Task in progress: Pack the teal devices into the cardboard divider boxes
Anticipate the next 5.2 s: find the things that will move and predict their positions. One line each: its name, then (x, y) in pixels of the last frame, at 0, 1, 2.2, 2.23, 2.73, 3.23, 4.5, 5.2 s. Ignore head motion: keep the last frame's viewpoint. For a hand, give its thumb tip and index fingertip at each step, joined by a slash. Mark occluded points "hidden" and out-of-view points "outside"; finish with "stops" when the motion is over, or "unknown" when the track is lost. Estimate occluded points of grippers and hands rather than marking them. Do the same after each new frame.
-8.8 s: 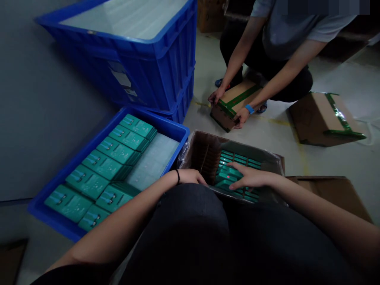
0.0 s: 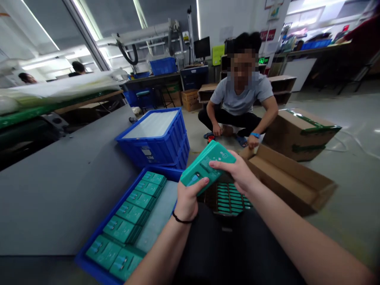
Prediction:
stack of teal devices: (207, 167) (215, 181) (212, 185) (212, 186) (216, 189) (219, 186) (214, 182) (214, 183)
left hand: (210, 179)/(204, 165) (194, 201)/(198, 196) (207, 191)/(210, 174) (208, 190)/(212, 173) (221, 207)/(215, 191) (211, 191)/(212, 187) (208, 182)/(208, 181) (209, 183)/(208, 179)
right hand: (209, 164)/(216, 153) (220, 187)/(218, 171) (215, 188)/(213, 177) (214, 187)/(213, 178) (223, 187)/(214, 179) (236, 196)/(230, 191) (207, 196)/(207, 199) (214, 190)/(209, 188)

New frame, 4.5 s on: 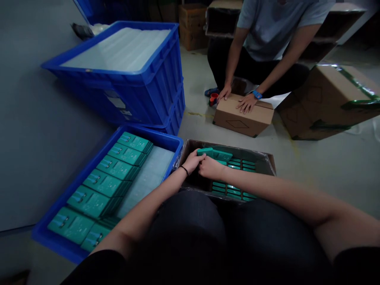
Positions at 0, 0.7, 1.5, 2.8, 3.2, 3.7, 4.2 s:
stack of teal devices: (213, 156) (213, 157) (214, 160) (209, 158) (207, 163) (206, 163) hidden
stack of teal devices: (96, 238) (96, 238) (96, 238) (96, 238) (96, 238) (86, 245) (62, 261)
left hand: (206, 155)/(206, 154) (206, 157)/(206, 152) (203, 167)/(210, 166) (185, 160)/(185, 156) (111, 244)/(131, 219) unknown
right hand: (203, 172)/(202, 174) (213, 167)/(206, 163) (227, 158)/(226, 154) (213, 163)/(209, 157) (212, 167)/(208, 162) (226, 171)/(221, 167) (193, 199)/(189, 169)

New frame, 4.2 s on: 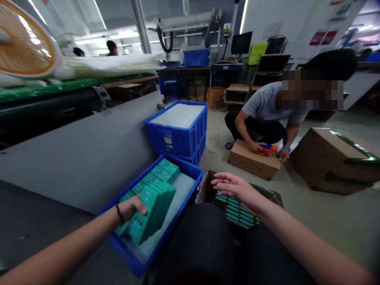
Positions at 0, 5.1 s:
stack of teal devices: (151, 210) (266, 231)
left hand: (148, 205)/(153, 203) (220, 216)/(242, 195)
right hand: (218, 184)/(215, 176) (243, 236)/(289, 191)

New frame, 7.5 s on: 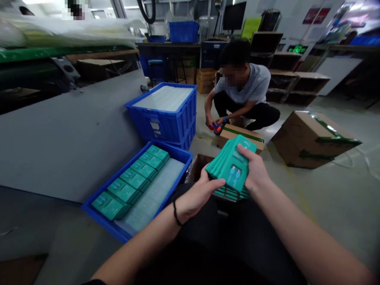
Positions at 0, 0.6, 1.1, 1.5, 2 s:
stack of teal devices: (233, 164) (216, 175) (213, 178) (211, 178) (210, 181)
left hand: (221, 179)/(217, 161) (217, 174)/(216, 165) (212, 186)/(215, 169) (208, 183)/(214, 170) (206, 184)/(211, 172)
right hand: (236, 146)/(230, 150) (213, 170)/(218, 166) (219, 185)/(214, 172) (216, 178)/(212, 175) (214, 178)/(214, 177)

